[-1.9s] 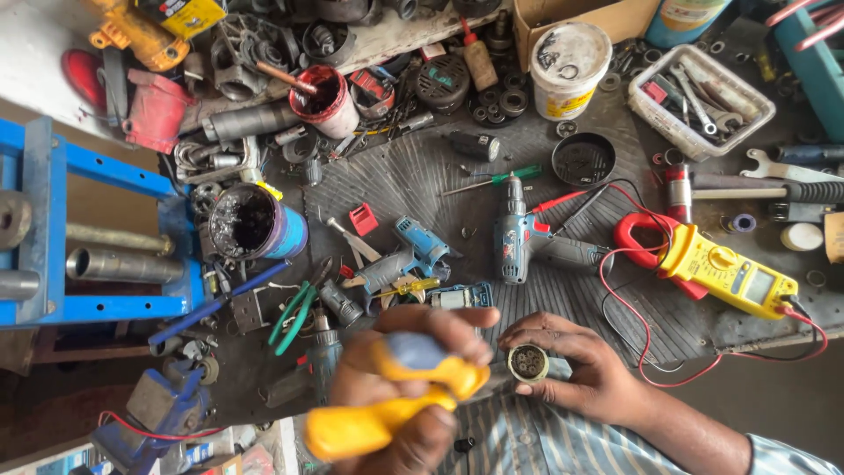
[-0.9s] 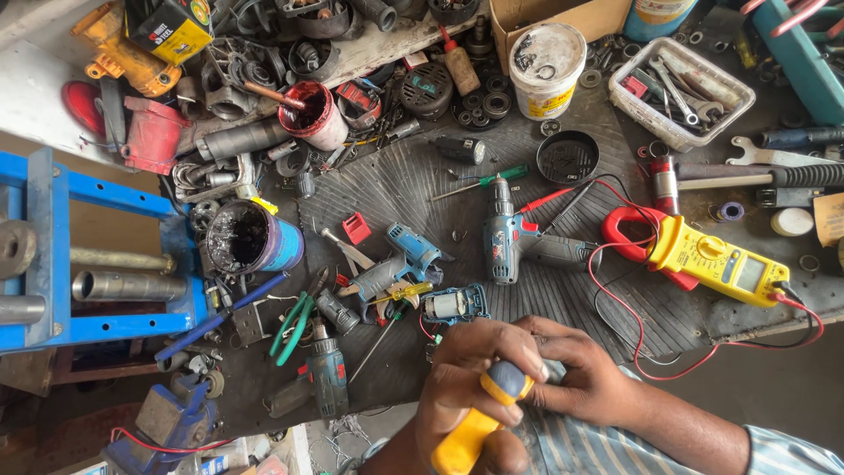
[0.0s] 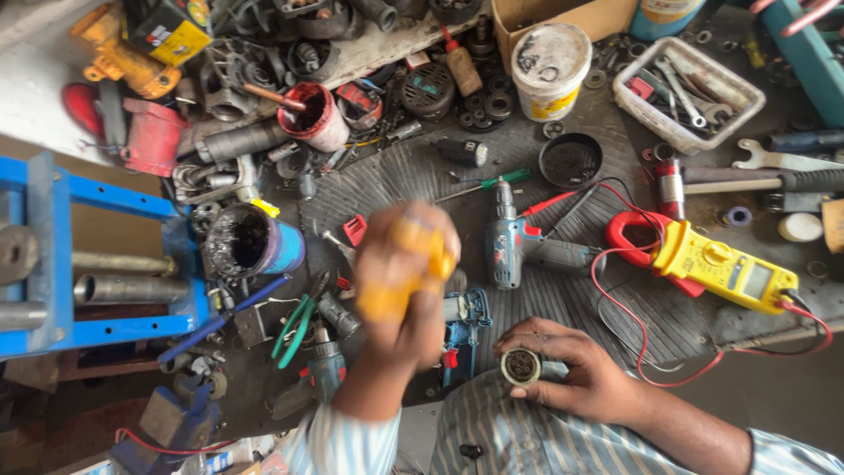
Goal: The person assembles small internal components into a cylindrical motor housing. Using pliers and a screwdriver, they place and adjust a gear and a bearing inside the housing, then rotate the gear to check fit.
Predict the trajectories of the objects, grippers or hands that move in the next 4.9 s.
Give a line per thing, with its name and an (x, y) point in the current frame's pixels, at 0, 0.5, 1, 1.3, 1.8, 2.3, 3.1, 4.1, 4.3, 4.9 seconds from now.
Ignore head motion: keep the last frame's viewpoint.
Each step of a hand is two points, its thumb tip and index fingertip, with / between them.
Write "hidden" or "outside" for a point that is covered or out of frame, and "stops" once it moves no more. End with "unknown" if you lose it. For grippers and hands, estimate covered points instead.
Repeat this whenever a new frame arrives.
yellow-handled needle-nose pliers: (411, 264) (444, 190) (405, 176) (387, 213) stops
cylindrical pale-green and black gearbox housing: (524, 368) (527, 350) (524, 347) (526, 348) (531, 357) (563, 357) (575, 399) (599, 341) (582, 338) (590, 326)
small dark planetary gear carrier: hidden hidden (461, 230) (461, 230) (457, 225) (440, 296) (531, 444) (560, 362) (543, 360) (550, 349)
small round metal gear plate: (456, 241) (456, 241) (456, 241) (456, 241) (456, 241) (456, 241) (456, 241) (532, 326) (525, 344) (501, 347)
left hand: (431, 291)/(419, 263) (454, 193)/(447, 174) (411, 187)/(401, 166) (454, 217)/(445, 203) (469, 232)/(464, 213) (466, 305)/(459, 283) (534, 471)/(532, 422) (527, 339)/(522, 320) (524, 354)/(515, 342) (501, 363)/(483, 352)
right hand: (516, 396)/(501, 356) (519, 378)/(504, 340) (518, 377)/(501, 336) (520, 379)/(505, 337) (522, 389)/(509, 348) (534, 369)/(535, 351) (555, 440)/(558, 400) (581, 369)/(583, 338) (560, 366)/(565, 336) (570, 355)/(574, 328)

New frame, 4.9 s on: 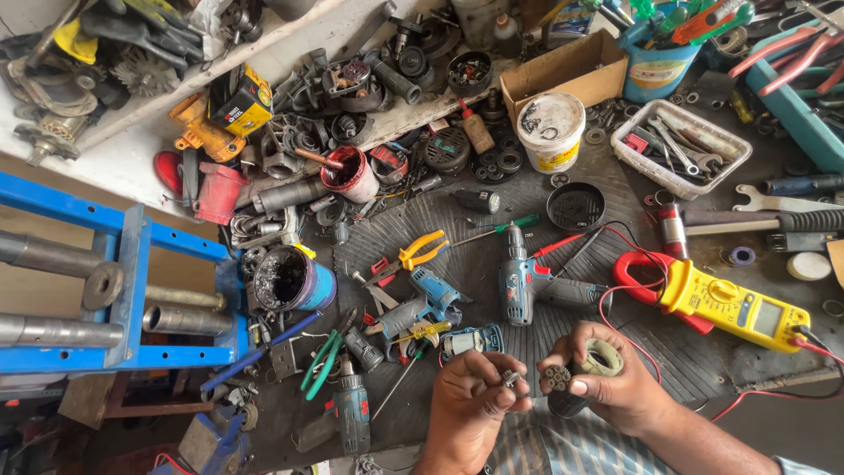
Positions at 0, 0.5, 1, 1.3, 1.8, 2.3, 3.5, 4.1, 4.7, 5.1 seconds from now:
cylindrical pale-green and black gearbox housing: (597, 360) (594, 363) (593, 364) (588, 368) (585, 372) (588, 373) (597, 383) (592, 386) (548, 410) (524, 446)
small dark planetary gear carrier: (555, 379) (552, 383) (550, 384) (546, 388) (547, 393) (547, 388) (548, 391) (532, 396) (480, 428) (449, 455)
small round metal gear plate: (510, 379) (535, 388) (525, 385) (537, 389) (552, 393) (553, 388) (547, 391) (527, 397) (472, 431) (439, 459)
left hand: (510, 392)/(494, 382) (540, 411)/(497, 363) (526, 400)/(507, 371) (526, 381)/(524, 372) (541, 375)/(538, 370) (538, 395)/(527, 374) (543, 408)/(533, 396) (526, 412)/(513, 402) (468, 452)/(465, 431) (450, 467)/(431, 455)
right hand: (577, 388)/(583, 363) (571, 392)/(578, 365) (570, 393)/(578, 367) (562, 396)/(570, 370) (552, 400)/(564, 373) (554, 396)/(567, 371) (555, 406)/(574, 382) (550, 407)/(570, 384) (507, 435)/(526, 408) (480, 461)/(504, 439)

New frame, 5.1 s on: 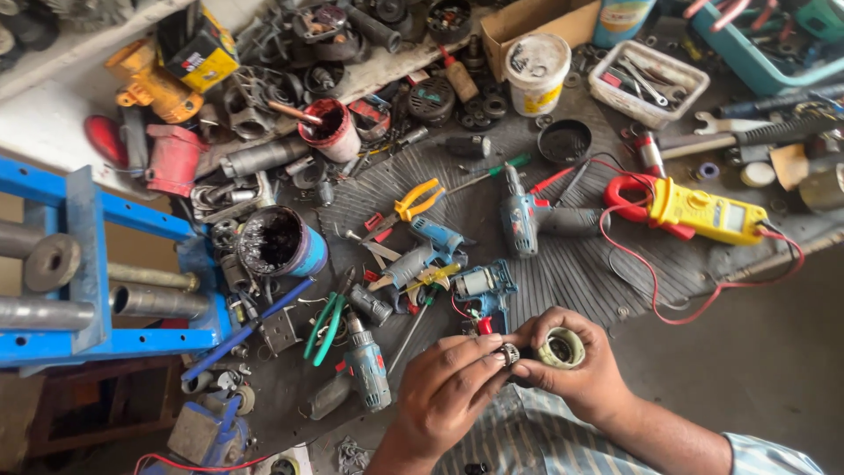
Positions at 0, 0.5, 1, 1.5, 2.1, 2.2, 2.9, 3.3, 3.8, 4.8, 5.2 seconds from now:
cylindrical pale-green and black gearbox housing: (559, 348) (555, 383) (557, 345) (586, 310) (579, 295) (578, 295) (566, 301) stops
small dark planetary gear carrier: (509, 355) (485, 380) (496, 335) (516, 311) (521, 308) (521, 309) (570, 290) stops
small round metal gear plate: (506, 355) (481, 381) (498, 336) (518, 312) (523, 309) (524, 310) (570, 290) (578, 287) (579, 285) (581, 287) (574, 288)
left hand: (508, 368)/(497, 354) (481, 394)/(474, 371) (491, 347)/(487, 333) (511, 320)/(498, 313) (517, 321)/(498, 316) (517, 320)/(502, 315) (573, 309)/(561, 297) (576, 308)/(573, 288) (575, 305)/(571, 287) (578, 307)/(576, 278) (576, 305)/(570, 271)
right hand: (520, 371)/(538, 347) (508, 404)/(531, 379) (534, 362)/(535, 331) (570, 329)/(566, 290) (565, 318)/(552, 281) (565, 317)/(552, 280) (566, 325)/(543, 285) (567, 327)/(546, 289) (561, 325)/(544, 289) (562, 325)/(546, 294) (568, 321)/(547, 291)

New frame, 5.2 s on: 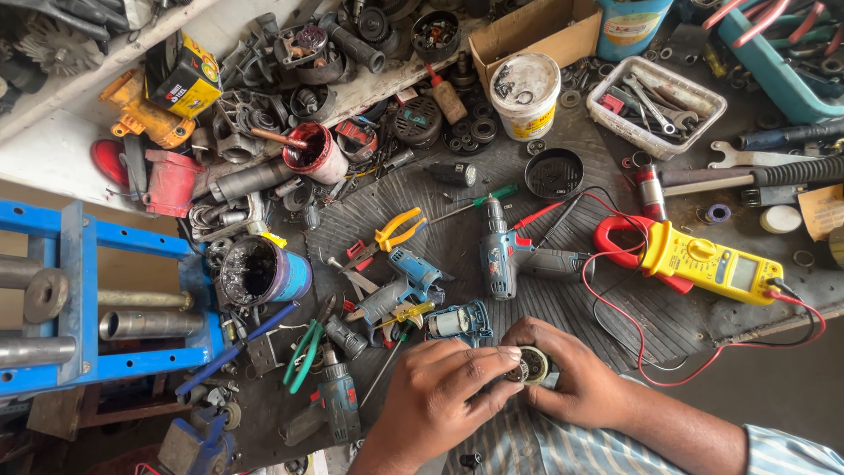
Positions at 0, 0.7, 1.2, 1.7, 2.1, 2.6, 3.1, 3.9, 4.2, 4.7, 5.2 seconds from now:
yellow-handled needle-nose pliers: (388, 236) (388, 236) (388, 236) (388, 236) (388, 236) (397, 229) (407, 220) (458, 338) (457, 338) (457, 338) (461, 348)
cylindrical pale-green and black gearbox housing: (531, 365) (532, 370) (558, 352) (560, 355) (568, 345) (569, 346) (571, 335) (568, 345) stops
small dark planetary gear carrier: (518, 372) (525, 378) (502, 375) (510, 370) (520, 357) (521, 358) (524, 344) (517, 348) stops
small round metal gear plate: (517, 372) (524, 378) (499, 376) (509, 370) (520, 357) (521, 358) (524, 344) (517, 348) stops
left hand: (520, 389)/(510, 356) (526, 395)/(517, 382) (503, 392)/(486, 351) (505, 399)/(486, 324) (406, 265)/(388, 212) (411, 242)/(404, 213) (369, 196)/(386, 187) (417, 386)/(452, 309) (420, 387)/(451, 311) (415, 390)/(449, 313) (423, 402)/(453, 324)
right hand: (527, 390)/(507, 355) (519, 398)/(513, 364) (524, 389)/(536, 367) (526, 385)/(523, 358) (530, 374)/(531, 348) (531, 375)/(534, 348) (532, 363)/(535, 337) (528, 368)/(531, 344) stops

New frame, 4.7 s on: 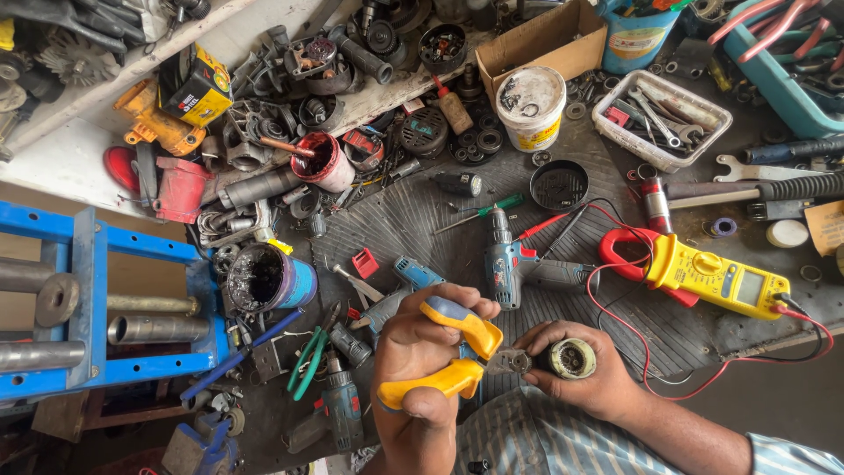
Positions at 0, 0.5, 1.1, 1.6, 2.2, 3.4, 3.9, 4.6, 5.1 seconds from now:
yellow-handled needle-nose pliers: (462, 355) (465, 365) (468, 386) (464, 401) (458, 403) (400, 223) (417, 245) stops
cylindrical pale-green and black gearbox housing: (570, 359) (570, 358) (562, 368) (562, 367) (559, 366) (567, 365) (575, 382) (562, 389) (534, 421)
small dark planetary gear carrier: (520, 362) (519, 362) (515, 378) hidden hidden (520, 370) (523, 380) (509, 386) (497, 397)
small round metal gear plate: (520, 362) (519, 362) (513, 378) hidden hidden (520, 370) (523, 380) (509, 386) (494, 395)
left hand: (419, 407)/(453, 327) (427, 418)/(458, 338) (486, 425)/(468, 307) (485, 402)/(486, 344) (477, 406)/(481, 350) (436, 225)/(400, 207) (480, 290)/(479, 277) (508, 402)/(496, 373) (488, 408)/(490, 386)
right hand: (530, 382)/(533, 358) (530, 383)/(533, 357) (525, 395)/(526, 368) (526, 394)/(528, 369) (524, 392)/(526, 364) (528, 391)/(535, 366) (533, 402)/(540, 377) (521, 412)/(528, 383) (523, 445)/(539, 404)

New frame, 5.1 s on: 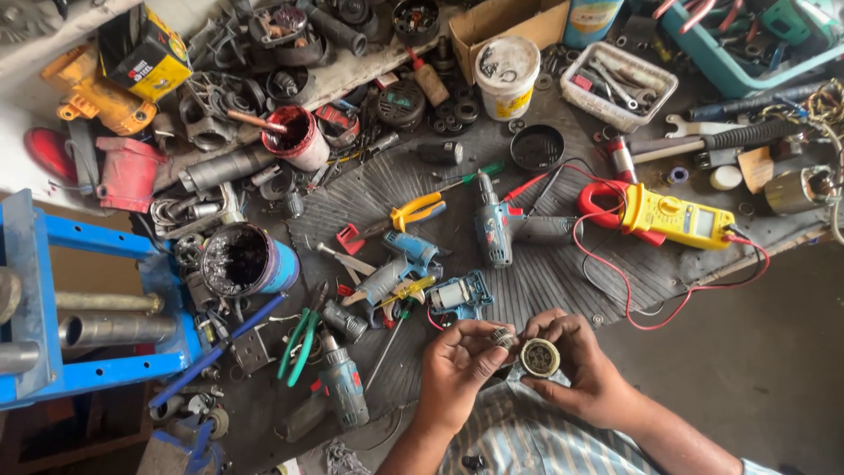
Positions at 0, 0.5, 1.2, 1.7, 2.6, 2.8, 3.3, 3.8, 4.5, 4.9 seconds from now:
cylindrical pale-green and black gearbox housing: (539, 359) (525, 346) (515, 341) (512, 340) (535, 367) (538, 378) (540, 357) (561, 315) (551, 315) (560, 327)
small dark planetary gear carrier: (505, 340) (503, 340) hidden hidden (529, 370) (536, 380) (547, 349) (559, 317) hidden hidden
small round metal gear plate: (502, 339) (500, 340) hidden hidden (529, 370) (536, 380) (547, 349) (559, 317) hidden hidden
left hand: (499, 351)/(496, 332) (503, 355)/(495, 341) (490, 344)/(492, 333) (489, 343)/(492, 332) (509, 394)/(498, 379) (519, 403)/(498, 365) (542, 361)/(527, 327) (561, 316)/(546, 290) (555, 314)/(536, 288) (564, 336)/(538, 298)
right hand: (530, 384)/(543, 341) (530, 368)/(529, 329) (521, 364)/(514, 324) (524, 364)/(514, 327) (528, 383)/(532, 339) (522, 386)/(524, 350) (531, 371)/(531, 330) (555, 342)/(543, 296) (547, 338)/(534, 297) (560, 353)/(541, 319)

